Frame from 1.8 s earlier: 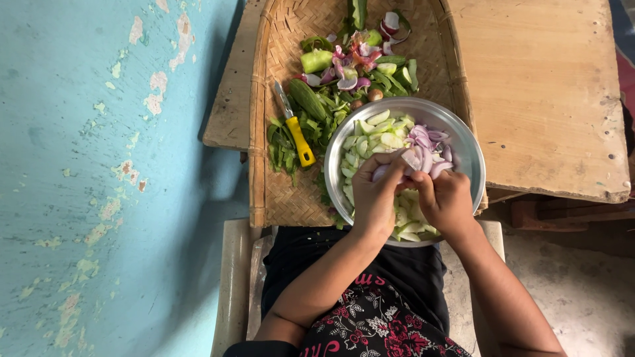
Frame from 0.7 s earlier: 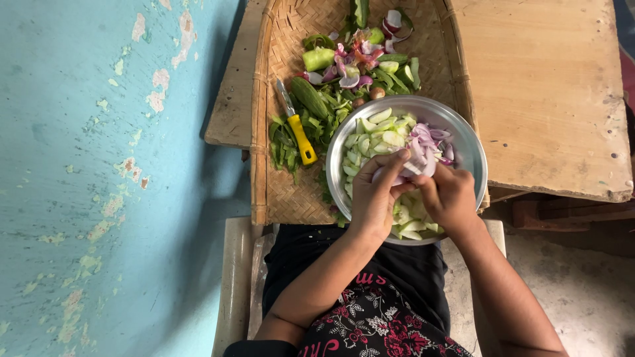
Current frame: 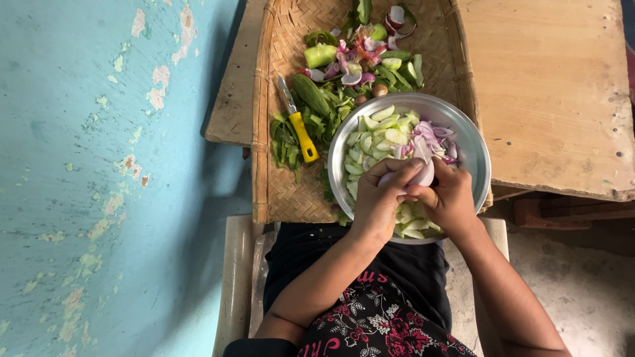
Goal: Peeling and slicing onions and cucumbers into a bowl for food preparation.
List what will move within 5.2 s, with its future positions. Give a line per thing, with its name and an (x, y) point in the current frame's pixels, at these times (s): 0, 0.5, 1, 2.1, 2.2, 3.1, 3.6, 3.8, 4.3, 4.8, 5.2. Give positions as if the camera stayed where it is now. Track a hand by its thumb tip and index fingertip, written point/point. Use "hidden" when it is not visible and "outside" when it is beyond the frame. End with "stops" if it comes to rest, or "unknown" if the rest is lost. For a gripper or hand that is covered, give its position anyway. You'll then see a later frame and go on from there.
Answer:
black-handled knife: (429, 157) (432, 161) (432, 163) (416, 172) (413, 178) (428, 166) (423, 178) (433, 166) (425, 162) (424, 161) (448, 166)
peeled red onion half: (423, 174) (423, 178) (425, 178) (420, 169) (420, 170) (426, 179) (423, 168) (424, 177) (426, 175) (421, 155) hidden
peeled red onion half: (388, 179) (388, 182) (390, 185) (392, 187) (394, 189) (396, 192) (402, 196) (403, 201) (404, 199) (388, 172) (404, 162)
left hand: (412, 167)/(414, 169) (411, 168)/(416, 169) (415, 172)/(420, 172) (406, 170)/(413, 169) (405, 170)/(412, 163) (417, 174)/(424, 177) (411, 176)/(418, 165) (412, 176)/(422, 174) (416, 177)/(424, 175) (417, 163)/(419, 154) (431, 149)/(430, 136)
right hand: (406, 190)/(418, 175) (404, 197)/(423, 166) (409, 193)/(421, 175) (407, 180)/(415, 178) (407, 183)/(417, 181) (412, 197)/(422, 169) (414, 184)/(421, 176) (411, 199)/(435, 170) (413, 193)/(430, 170) (429, 165)/(431, 190) (462, 139)/(443, 179)

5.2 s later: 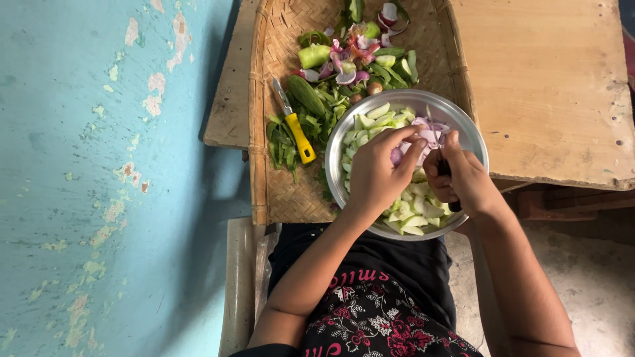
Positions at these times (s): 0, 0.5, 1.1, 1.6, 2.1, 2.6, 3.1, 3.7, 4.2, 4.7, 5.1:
black-handled knife: (443, 159) (460, 140) (443, 133) (442, 139) (425, 178) (431, 186) (426, 185) (422, 186) (422, 184) (407, 178) (398, 174)
peeled red onion half: (397, 157) hidden hidden (396, 157) (383, 168) (369, 165) (365, 166) (367, 164) (372, 162) (360, 156) (356, 155)
right hand: (456, 131)/(438, 172) (473, 119)/(448, 154) (449, 138)/(433, 160) (444, 165)/(453, 141) (447, 183)/(448, 167) (456, 194)/(457, 180) (452, 195)/(453, 181) (443, 198)/(448, 186) (441, 207)/(445, 190) (421, 197)/(428, 182) (416, 190)/(418, 179)

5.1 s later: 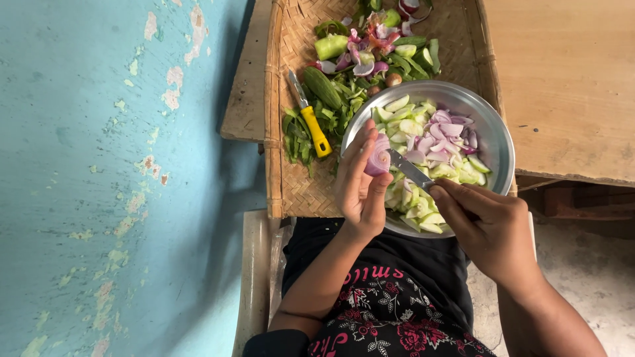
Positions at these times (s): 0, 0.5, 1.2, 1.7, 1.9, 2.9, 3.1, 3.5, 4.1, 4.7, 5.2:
black-handled knife: (419, 177) (411, 170) (395, 112) (333, 76) (345, 50) (382, 73) (406, 119) (444, 150) (402, 134) (361, 98) (349, 87)
peeled red onion half: (377, 156) (374, 149) (297, 70) (314, 89) (322, 88) (334, 112) (381, 147) (403, 157) (381, 146) (353, 108) (338, 95)
left hand: (387, 172)/(371, 139) (386, 157)/(375, 134) (314, 85)/(306, 54) (312, 96)/(320, 67) (311, 98)/(323, 69) (320, 103)/(343, 93) (369, 129)/(388, 119) (396, 142)/(407, 138) (353, 136)/(383, 119) (326, 102)/(357, 83) (319, 91)/(334, 66)
right hand: (437, 193)/(439, 182) (427, 187)/(424, 181) (397, 99)/(387, 116) (330, 93)/(332, 74) (339, 78)/(342, 74) (388, 91)/(393, 100) (384, 163)/(419, 137) (431, 162)/(455, 153) (380, 170)/(420, 147) (359, 124)/(369, 136) (351, 109)/(361, 138)

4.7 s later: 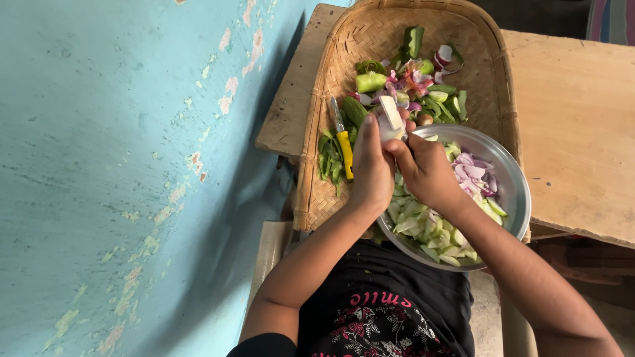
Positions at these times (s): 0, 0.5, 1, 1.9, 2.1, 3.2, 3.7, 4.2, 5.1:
black-handled knife: (396, 122) (387, 111) (405, 77) (424, 160) (445, 197) (465, 234) (466, 221) (465, 223) (464, 218)
peeled red onion half: (389, 129) (379, 115) (357, 98) (398, 179) (430, 208) (466, 230) (456, 228) (462, 227) (462, 219)
left hand: (367, 119)/(396, 108) (364, 109)/(379, 90) (333, 90)/(347, 73) (385, 159)/(392, 154) (423, 189)/(426, 180) (459, 211)/(464, 202) (446, 206)/(453, 198) (455, 209)/(458, 204) (450, 202)/(452, 194)
right hand: (391, 144)/(396, 157) (386, 130)/(389, 158) (396, 93)/(415, 103) (431, 171)/(437, 173) (419, 234)/(457, 211) (439, 254)/(465, 232) (436, 256)/(465, 228) (437, 252)/(464, 227) (444, 235)/(457, 205)

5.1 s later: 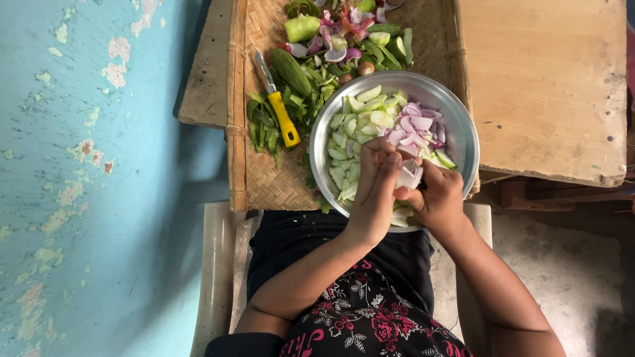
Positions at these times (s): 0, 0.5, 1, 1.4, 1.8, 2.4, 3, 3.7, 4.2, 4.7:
black-handled knife: (415, 173) (423, 161) (416, 175) (426, 161) (429, 168) (420, 174) (423, 166) (413, 175) (425, 162) (422, 170)
peeled red onion half: (408, 176) (415, 182) (413, 176) (408, 169) (415, 187) (414, 171) (415, 184) (410, 166) (416, 184) (415, 183)
left hand: (393, 159)/(396, 150) (403, 164)/(403, 154) (394, 161)/(395, 152) (403, 172)/(411, 148) (409, 189)/(417, 171) (407, 174)/(416, 158) (405, 177)/(418, 170) (395, 165)/(407, 155) (408, 176)/(420, 169) (407, 182)/(417, 174)
right hand: (393, 194)/(409, 159) (396, 208)/(417, 143) (392, 196)/(419, 172) (401, 189)/(415, 153) (398, 222)/(424, 158) (402, 194)/(415, 173) (398, 212)/(422, 168) (403, 187)/(409, 169) (400, 221)/(423, 161) (408, 210)/(421, 174)

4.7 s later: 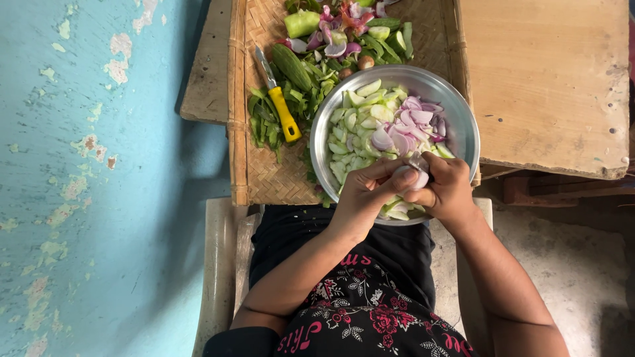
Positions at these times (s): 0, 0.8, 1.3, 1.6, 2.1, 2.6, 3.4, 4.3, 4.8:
black-handled knife: (421, 166) (423, 169) (397, 180) (421, 155) (421, 156) (416, 158) (403, 160) (424, 153) (418, 158)
peeled red onion half: (414, 178) (419, 181) (406, 169) (397, 164) (414, 173) (417, 178) (402, 154) (415, 173) (416, 172)
left hand: (405, 177)/(416, 169) (410, 175)/(422, 166) (387, 160)/(398, 148) (380, 156)/(394, 150) (401, 177)/(413, 159) (408, 189)/(414, 169) (395, 164)/(395, 133) (404, 190)/(414, 158) (406, 186)/(414, 159)
right hand: (407, 205)/(419, 169) (394, 203)/(428, 170) (385, 189)/(418, 176) (394, 190)/(411, 150) (395, 200)/(421, 150) (398, 211)/(425, 173) (403, 173)/(408, 200) (396, 208)/(428, 160) (399, 196)/(417, 170)

